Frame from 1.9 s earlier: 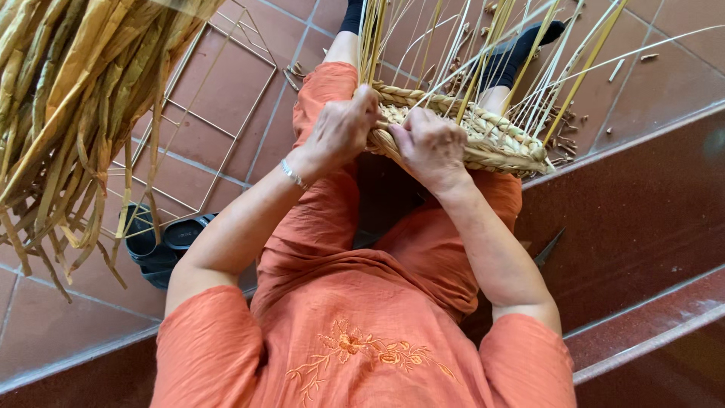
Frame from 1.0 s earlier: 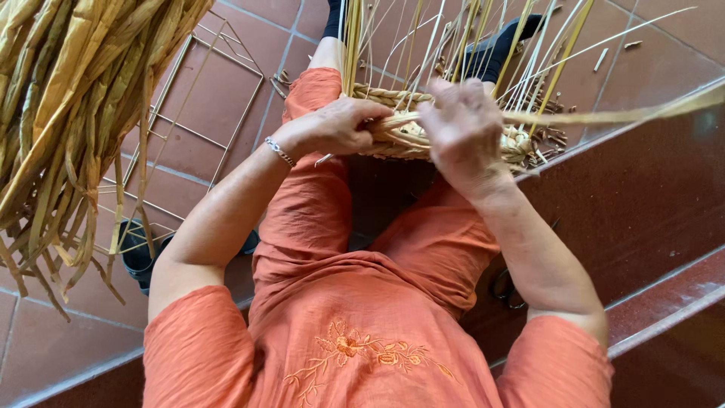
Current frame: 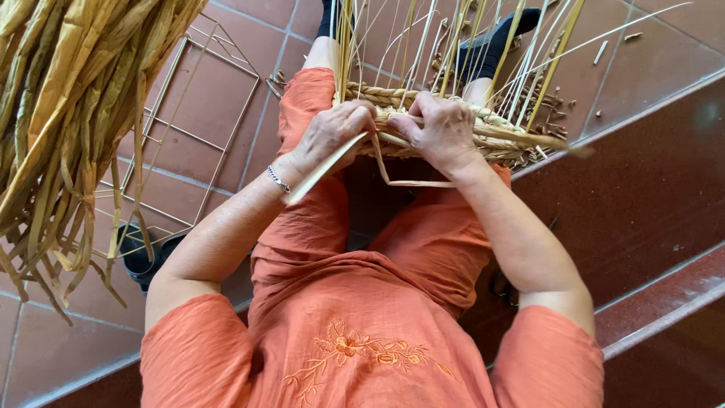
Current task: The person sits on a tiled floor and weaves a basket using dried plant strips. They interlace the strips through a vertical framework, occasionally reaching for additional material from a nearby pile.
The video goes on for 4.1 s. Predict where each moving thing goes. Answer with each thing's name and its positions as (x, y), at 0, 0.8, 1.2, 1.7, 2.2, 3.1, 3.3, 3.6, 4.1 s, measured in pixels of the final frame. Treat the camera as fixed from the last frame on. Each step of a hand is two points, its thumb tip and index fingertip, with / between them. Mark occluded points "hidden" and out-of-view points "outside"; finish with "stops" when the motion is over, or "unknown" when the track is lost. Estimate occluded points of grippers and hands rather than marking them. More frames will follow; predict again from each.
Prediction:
left hand: (372, 132)/(368, 125) (383, 106)/(391, 107) (375, 117)/(399, 106) (406, 136)/(393, 123) (386, 143)/(382, 135) (399, 134)/(408, 125) (420, 155)/(408, 137) (419, 136)/(415, 116) (410, 112)/(408, 106)
right hand: (389, 120)/(413, 117) (407, 145)/(412, 143) (414, 150)/(415, 144) (423, 123)/(428, 125) (406, 119)/(428, 114) (458, 107)/(462, 102) (456, 110)/(474, 112) (452, 133)/(461, 122) (428, 135)/(440, 135)

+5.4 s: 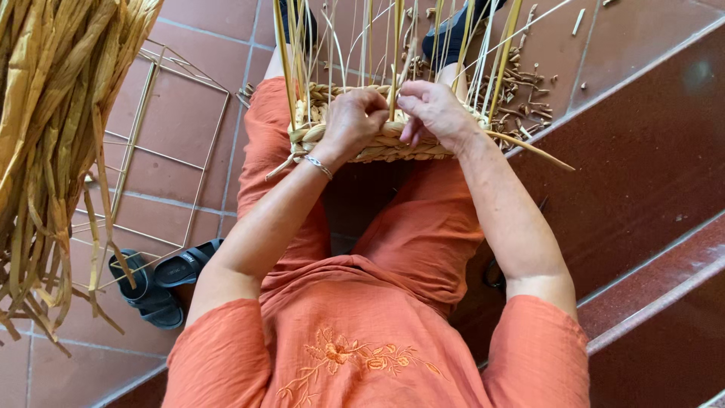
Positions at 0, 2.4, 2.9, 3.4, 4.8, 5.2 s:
woven basket with upright stakes: (391, 113) (365, 116) (396, 117) (391, 112) (393, 107) (399, 105)
long dried plant strip: hidden hidden (244, 147) (617, 177) (548, 163) (566, 163)
right hand: (401, 99)/(393, 95) (407, 140)/(412, 135) (339, 132)/(329, 106) (653, 73)/(647, 61) (447, 153)/(445, 147) (433, 92)/(445, 94)

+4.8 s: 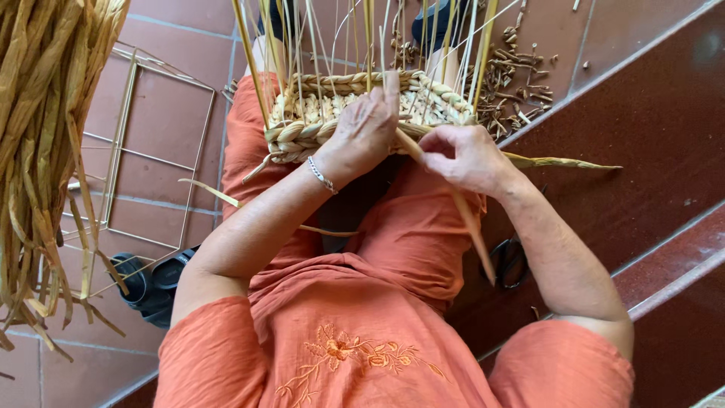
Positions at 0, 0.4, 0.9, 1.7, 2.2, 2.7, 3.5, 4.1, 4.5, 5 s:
long dried plant strip: (532, 161) (550, 162) (469, 188) (560, 169) (587, 108) (538, 159) (527, 184) (472, 182) (493, 183) (534, 178)
left hand: (388, 130)/(386, 76) (401, 142)/(395, 90) (387, 136)/(392, 125) (397, 113)/(401, 109) (419, 153)/(405, 134) (410, 146)/(412, 130) (401, 100)/(408, 85) (423, 144)/(403, 130) (412, 132)/(414, 122) (421, 107)/(424, 73)
right hand: (426, 155)/(424, 148) (405, 93)/(418, 95) (420, 123)/(432, 117) (424, 141)/(431, 133) (429, 120)/(442, 114) (422, 127)/(436, 118) (437, 160)/(453, 145) (447, 108)/(459, 110) (432, 119)/(456, 113) (445, 157)/(464, 132)

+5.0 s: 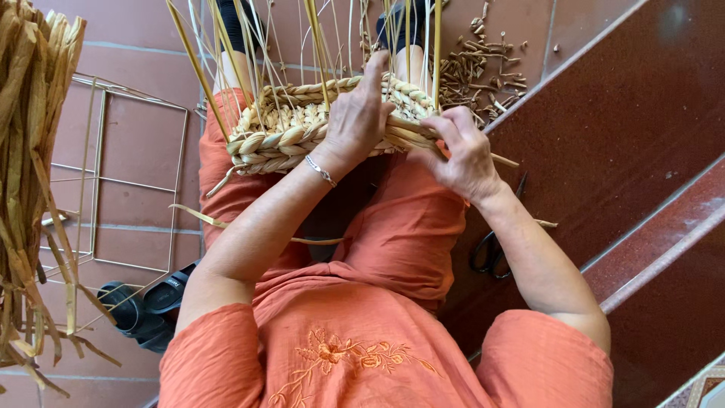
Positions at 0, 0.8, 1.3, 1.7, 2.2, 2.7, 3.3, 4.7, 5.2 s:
woven basket with upright stakes: (328, 118) (325, 120) (325, 118) (318, 131) (317, 132) (307, 119) (316, 121) stops
long dried plant strip: (498, 161) (549, 85) (423, 150) (391, 150) (383, 147) (438, 162) (454, 158) (503, 135) hidden
long dried plant strip: hidden hidden hidden hidden hidden (324, 161) (579, 125) (536, 119) (483, 157)
left hand: (384, 103)/(382, 70) (403, 138)/(392, 126) (301, 121)/(309, 106) (68, 135)/(64, 138) (48, 130)/(49, 131) (298, 191)/(302, 190) (378, 117)/(371, 102) (394, 109)/(396, 102) (414, 128)/(392, 124)
right hand: (411, 151)/(425, 124) (432, 94)/(444, 97) (438, 166)/(446, 154) (407, 158)/(410, 153) (395, 164)/(397, 156) (360, 137)/(342, 123) (475, 95)/(480, 100) (437, 138)/(445, 125) (438, 102)/(446, 105)

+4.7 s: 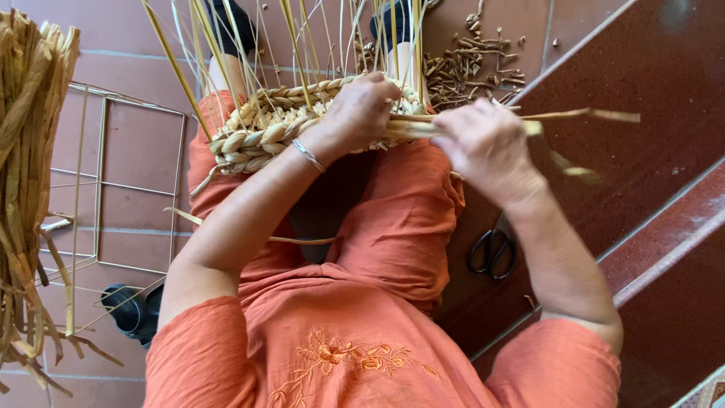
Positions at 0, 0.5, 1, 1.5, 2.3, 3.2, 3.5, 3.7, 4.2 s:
long dried plant strip: (532, 117) (479, 156) (484, 154) (467, 167) (566, 46) (434, 48) (457, 41) (509, 111) hidden
left hand: (389, 108)/(391, 102) (408, 127)/(386, 124) (388, 135)/(391, 123) (385, 98)/(382, 95) (412, 119)/(404, 119) (419, 97)/(417, 90) (432, 105)/(411, 116) (433, 102)/(414, 106) (437, 112)/(435, 105)
right hand: (432, 138)/(440, 124) (431, 100)/(440, 104) (410, 113)/(421, 108) (419, 119)/(440, 119) (448, 79)/(447, 77) (462, 78)/(450, 69) (464, 82)/(446, 98) (507, 96)/(492, 98) (488, 102)/(475, 103)

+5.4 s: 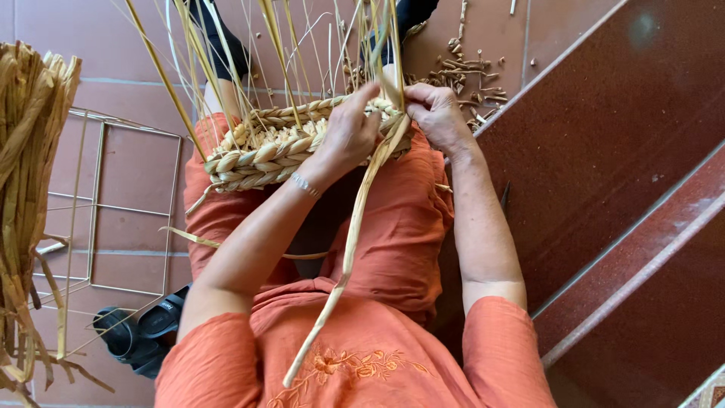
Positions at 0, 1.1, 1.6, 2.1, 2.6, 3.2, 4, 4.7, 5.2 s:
left hand: (379, 117)/(380, 87) (308, 178)/(320, 169) (326, 167)/(331, 160) (372, 119)/(367, 123) (354, 139)/(347, 122) (356, 156)/(359, 125) (358, 142)/(356, 142) (319, 163)/(323, 141) (317, 134)/(314, 120)
right hand: (404, 106)/(395, 96) (409, 96)/(414, 83) (394, 118)/(393, 112) (395, 110)/(390, 108) (384, 126)/(381, 125) (374, 102)/(367, 95) (374, 115)/(364, 107) (353, 112)/(363, 102) (350, 131)/(339, 122)

